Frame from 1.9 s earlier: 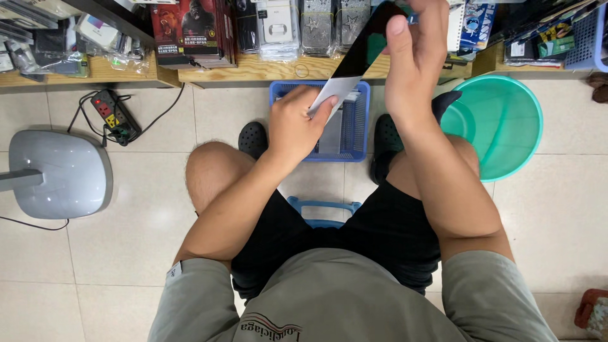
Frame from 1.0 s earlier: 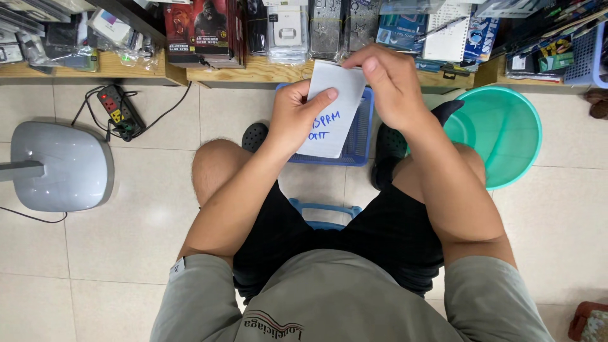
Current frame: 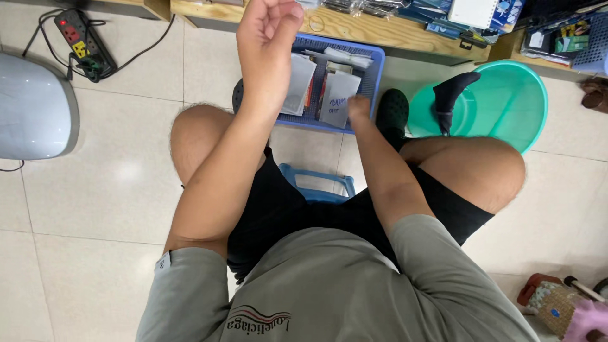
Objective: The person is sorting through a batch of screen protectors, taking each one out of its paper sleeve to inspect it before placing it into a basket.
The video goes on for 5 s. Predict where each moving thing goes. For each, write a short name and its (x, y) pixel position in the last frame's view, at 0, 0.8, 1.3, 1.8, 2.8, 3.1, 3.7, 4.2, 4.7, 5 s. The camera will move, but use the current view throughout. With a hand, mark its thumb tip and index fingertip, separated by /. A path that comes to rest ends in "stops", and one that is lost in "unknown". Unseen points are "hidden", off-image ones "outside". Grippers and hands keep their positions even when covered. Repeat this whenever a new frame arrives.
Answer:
white WEKOME paper sleeve: (297, 84) (297, 84) (295, 89) (298, 84) (343, 29) (360, 28) (355, 35) (355, 40) (385, 121) (388, 128)
black screen protector with wing logo: hidden hidden hidden hidden hidden hidden outside outside (435, 44) (448, 47)
left hand: (296, 12)/(296, 6) outside (259, 10)/(257, 0) (275, 13)/(271, 2) outside outside/(410, 19) outside/(410, 27) (309, 10)/(412, 44) (359, 65)/(428, 115) (369, 79)/(435, 119)
right hand: (350, 97)/(348, 96) (281, 90)/(310, 66) (306, 96)/(309, 90) (295, 95)/(313, 85) (343, 88)/(338, 82) (358, 91)/(354, 92) (354, 98)/(351, 100) (353, 93)/(347, 92) (483, 85)/outside (494, 84)/(426, 2)

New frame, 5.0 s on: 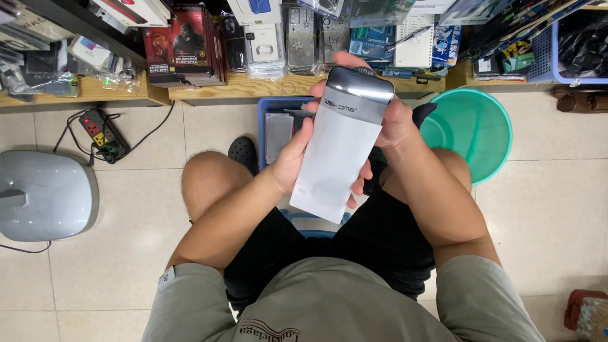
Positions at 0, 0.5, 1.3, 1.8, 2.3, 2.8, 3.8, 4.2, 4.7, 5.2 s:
white WEKOME paper sleeve: (335, 157) (338, 158) (318, 191) (310, 189) (293, 168) (289, 169) (301, 175) (288, 169) (291, 86) (300, 87)
black screen protector with wing logo: (359, 87) (368, 81) (352, 112) (320, 122) (317, 120) (301, 106) (324, 124) (301, 106) (316, 112) (316, 115)
left hand: (305, 121)/(371, 144) (308, 125)/(374, 147) (307, 112)/(371, 129) (288, 103)/(345, 107) (287, 108)/(344, 110) (264, 94)/(325, 95) (300, 110)/(328, 93) (269, 87)/(322, 84) (290, 101)/(331, 98) (290, 98)/(323, 82)
right hand: (394, 109)/(337, 59) (419, 72)/(362, 36) (408, 65)/(359, 44) (379, 71)/(343, 39) (344, 129)/(337, 65) (320, 174)/(297, 124) (319, 152)/(313, 91) (298, 180)/(281, 134) (325, 150)/(322, 92) (311, 161)/(295, 106)

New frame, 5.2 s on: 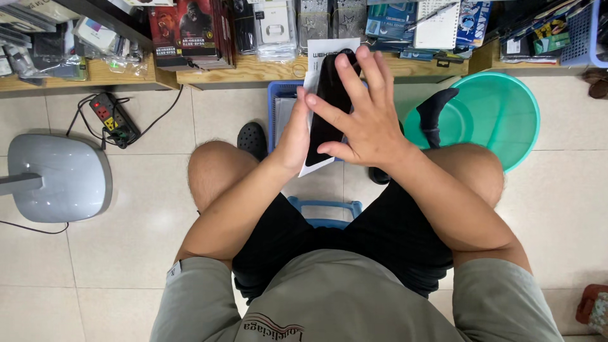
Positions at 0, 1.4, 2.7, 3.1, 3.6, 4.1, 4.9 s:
white WEKOME paper sleeve: (313, 76) (278, 40) (312, 65) (304, 55) (263, 44) (276, 154) (318, 56)
black screen protector with wing logo: (330, 106) (310, 98) (334, 116) (329, 108) (301, 92) (275, 81) (329, 118)
left hand: (302, 89)/(337, 71) (269, 78)/(335, 76) (304, 98)/(352, 90) (295, 90)/(353, 95) (262, 71)/(325, 72) (231, 59)/(303, 53) (294, 92)/(356, 105)
right hand: (323, 157)/(307, 98) (341, 154)/(330, 97) (341, 131)/(347, 61) (346, 125)/(355, 53) (300, 186)/(283, 141) (326, 179)/(307, 133) (365, 133)/(366, 67)

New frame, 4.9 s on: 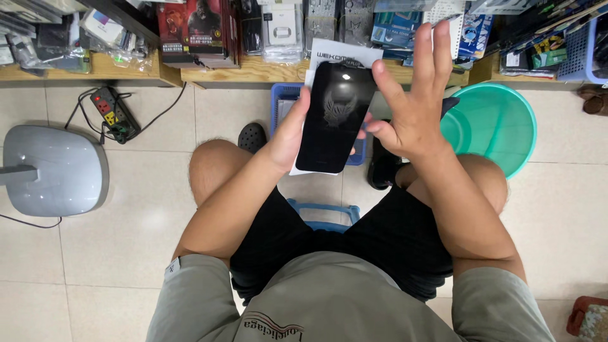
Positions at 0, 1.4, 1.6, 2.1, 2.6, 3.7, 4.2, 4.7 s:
white WEKOME paper sleeve: (328, 54) (330, 70) (352, 77) (315, 82) (317, 85) (324, 88) (328, 88) (354, 87)
black screen protector with wing logo: (335, 116) (342, 101) (355, 86) (416, 98) (418, 106) (408, 90) (408, 93) (373, 85)
left hand: (303, 88)/(363, 105) (324, 94)/(348, 73) (344, 107)/(354, 76) (306, 85)/(323, 66) (307, 87)/(326, 71) (316, 91)/(330, 71) (324, 96)/(334, 73) (355, 117)/(358, 83)
right hand: (371, 131)/(376, 66) (352, 102)/(379, 43) (349, 97)/(374, 43) (478, 47)/(423, 6) (477, 64)/(418, 36) (463, 38)/(413, 13) (473, 51)/(415, 17) (384, 64)/(391, 37)

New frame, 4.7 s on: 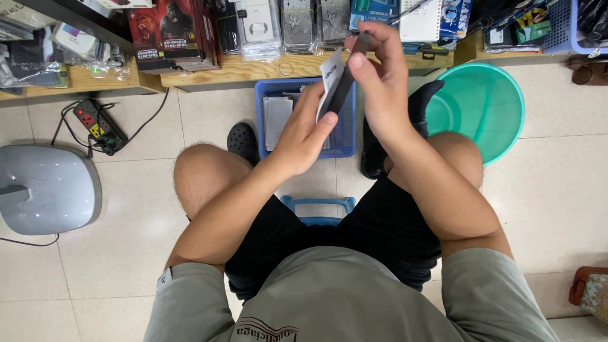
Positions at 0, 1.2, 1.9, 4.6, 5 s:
white WEKOME paper sleeve: (329, 84) (322, 116) (317, 124) (341, 131) (340, 131)
black screen protector with wing logo: (346, 80) (393, 91) (399, 83) hidden (369, 70)
left hand: (331, 114)/(333, 79) (320, 111)/(316, 76) (320, 101)/(319, 97) (338, 119)/(329, 129) (335, 115)/(339, 115)
right hand: (354, 58)/(360, 29) outside/(395, 18) (496, 3)/(413, 17) unknown

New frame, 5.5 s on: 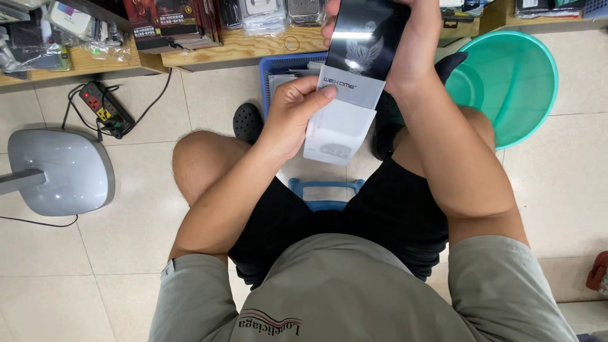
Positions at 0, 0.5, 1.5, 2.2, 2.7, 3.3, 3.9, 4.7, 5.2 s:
white WEKOME paper sleeve: (343, 115) (244, 128) (252, 112) (193, 132) (289, 64) (317, 106) (297, 98) stops
black screen protector with wing logo: (366, 40) (322, 44) hidden hidden hidden hidden hidden hidden hidden
plain white paper sleeve: (280, 95) (280, 95) (280, 95) (280, 95) (280, 95) (280, 95) (280, 95) (282, 100) (285, 68)
left hand: (333, 92)/(341, 86) (304, 69)/(312, 66) (325, 88)/(322, 65) (301, 58)/(296, 44) (258, 37)/(251, 28) (249, 40)/(247, 29) (235, 38)/(232, 25) (233, 44)/(232, 34) (237, 37)/(229, 22)
right hand: outside/(370, 1) (361, 11)/(307, 32) (343, 32)/(338, 14) (317, 66)/(314, 55) (341, 44)/(338, 48) (336, 107)/(334, 109) (279, 104)/(302, 83) (299, 105)/(302, 103) (316, 62)/(314, 62)

